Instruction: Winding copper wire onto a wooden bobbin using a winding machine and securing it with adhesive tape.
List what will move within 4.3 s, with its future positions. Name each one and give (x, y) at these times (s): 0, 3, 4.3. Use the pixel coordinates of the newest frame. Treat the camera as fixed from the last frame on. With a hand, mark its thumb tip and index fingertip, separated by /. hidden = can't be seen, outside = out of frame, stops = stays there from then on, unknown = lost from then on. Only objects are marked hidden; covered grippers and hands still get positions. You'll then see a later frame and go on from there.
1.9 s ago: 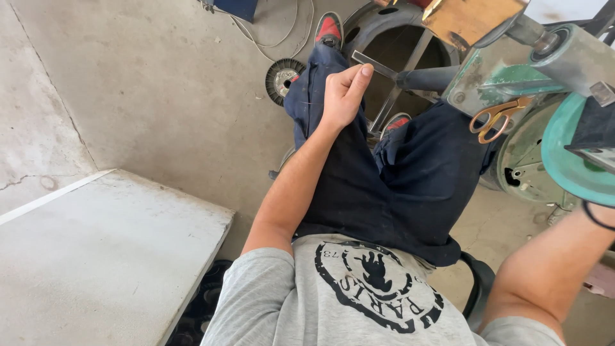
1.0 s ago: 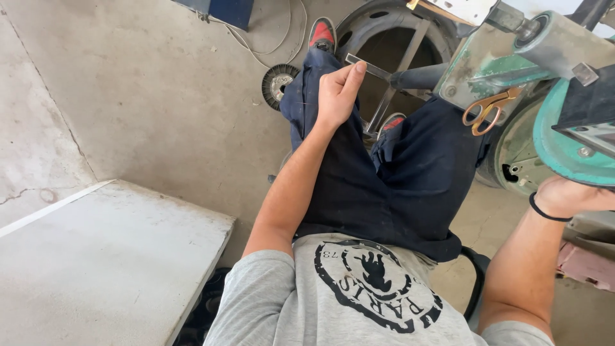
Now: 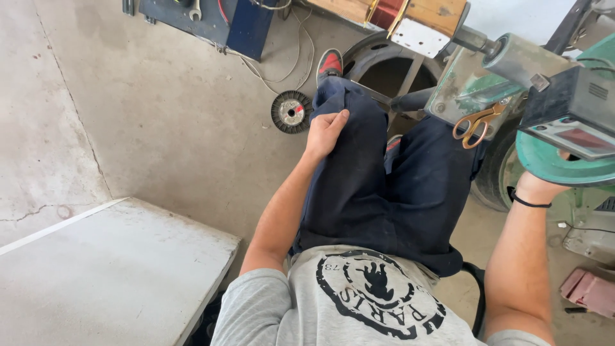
green winding machine wheel: (572, 139) (571, 134) (609, 119)
wooden bobbin with copper coil: (392, 14) (392, 10) (364, 16)
left hand: (344, 113)/(342, 132) (335, 115)/(331, 138) (331, 116)/(327, 135)
right hand: (580, 149)/(612, 135) (594, 103)/(602, 90) (520, 164)/(504, 161)

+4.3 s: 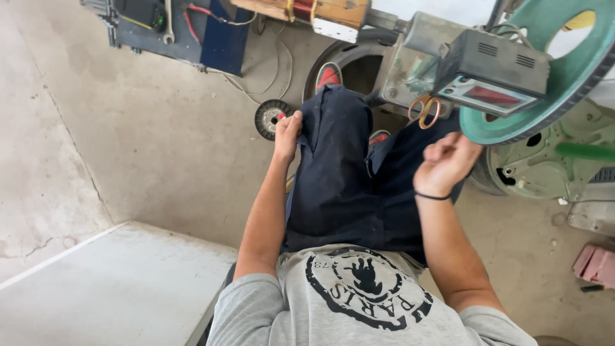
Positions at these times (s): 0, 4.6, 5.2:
green winding machine wheel: (548, 72) hidden (533, 50)
wooden bobbin with copper coil: (306, 9) hidden outside
roll of masking tape: hidden outside (69, 302)
left hand: (299, 111)/(298, 130) outside (86, 299)/(92, 298)

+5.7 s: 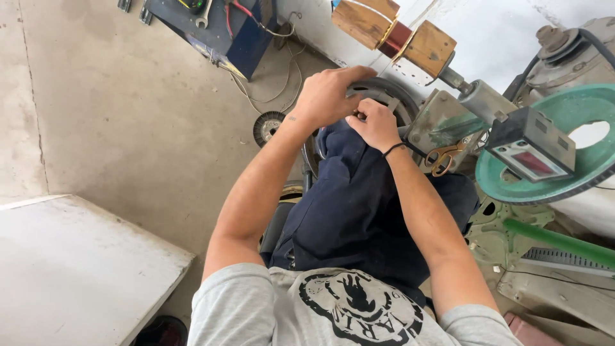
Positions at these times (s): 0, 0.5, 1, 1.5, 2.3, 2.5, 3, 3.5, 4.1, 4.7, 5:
roll of masking tape: (354, 104) (362, 91) (342, 104) (303, 122) (288, 132) (290, 127) (331, 127) (351, 175) (367, 160) stops
left hand: (356, 97)/(370, 76) (371, 76)/(375, 78) (353, 90)/(354, 90) (316, 108)/(314, 97) (295, 112)/(298, 116) (297, 109)/(299, 114) (323, 144)/(330, 117) (351, 197)/(355, 160) (373, 184)/(380, 163) (369, 179)/(380, 160) (370, 177)/(379, 159)
right hand: (351, 115)/(354, 115) (363, 95)/(366, 93) (375, 69)/(376, 70) (372, 66)/(371, 64) (366, 75)/(367, 70) (365, 79)/(368, 72) (356, 139)/(362, 114) (362, 168)/(364, 153) (374, 184)/(385, 171) (378, 173)/(381, 172) (379, 171)/(384, 168)

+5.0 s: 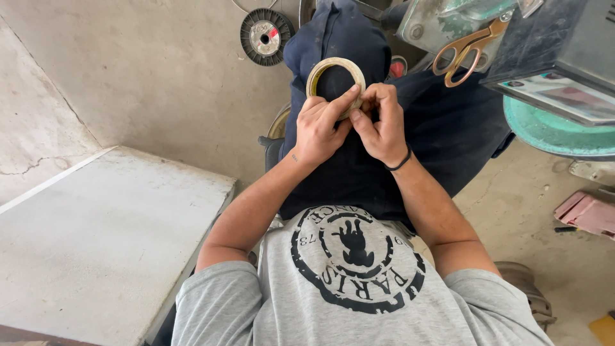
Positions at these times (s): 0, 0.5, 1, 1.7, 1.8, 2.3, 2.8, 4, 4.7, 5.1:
roll of masking tape: (335, 87) (335, 88) (337, 88) (336, 87) (337, 88) (336, 87) (336, 88) (351, 100) (304, 85) (189, 28)
short strip of white tape: hidden hidden hidden hidden hidden hidden hidden (375, 137) (378, 177) (393, 157)
left hand: (351, 111)/(355, 90) (353, 110)/(355, 89) (362, 107)/(361, 89) (360, 104)/(360, 88) (361, 105)/(361, 89) (360, 105)/(360, 88) (359, 109)/(362, 89) (359, 123)/(339, 129) (303, 101)/(289, 113) (191, 40)/(198, 44)
right hand: (356, 107)/(365, 98) (359, 108)/(369, 101) (369, 88)/(372, 94) (370, 86)/(378, 99) (371, 90)/(378, 102) (363, 108)/(367, 95) (365, 98)/(370, 98) (388, 138)/(393, 145) (400, 169)/(400, 174) (402, 162)/(409, 164)

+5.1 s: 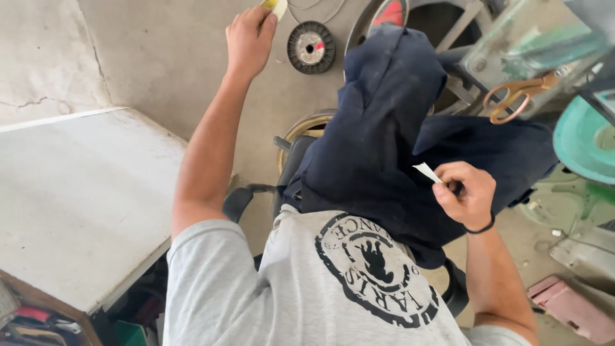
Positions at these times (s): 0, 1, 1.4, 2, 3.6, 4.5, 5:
roll of masking tape: (273, 7) outside outside stops
short strip of white tape: (429, 173) (414, 139) (386, 146) (382, 178) (340, 191) (342, 179) (366, 228)
left hand: (271, 17)/(274, 24) outside (336, 41)/(346, 28) (372, 176)/(372, 171) (139, 217)/(135, 214) unknown
right hand: (437, 180)/(441, 184) (420, 142)/(421, 147) (393, 152)/(398, 160) (386, 177)/(394, 180) (347, 189)/(352, 184) (346, 171)/(350, 171) (378, 226)/(378, 224)

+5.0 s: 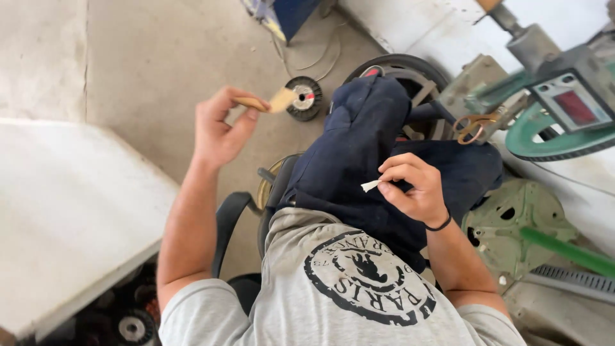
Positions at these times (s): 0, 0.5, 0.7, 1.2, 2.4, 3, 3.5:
short strip of white tape: (371, 185) (455, 122) (492, 65) outside outside outside outside
tan strip of insulating paper: (269, 102) (422, 73) (373, 42) (449, 29) (435, 3) stops
left hand: (256, 110)/(262, 105) (414, 77)/(427, 49) (390, 19)/(389, 24) (446, 17)/(443, 17) (430, 4)/(430, 2) (438, 8)/(432, 2) (435, 3)/(428, 4)
right hand: (381, 182)/(381, 180) (464, 125)/(471, 125) (507, 66)/(504, 64) outside outside outside outside

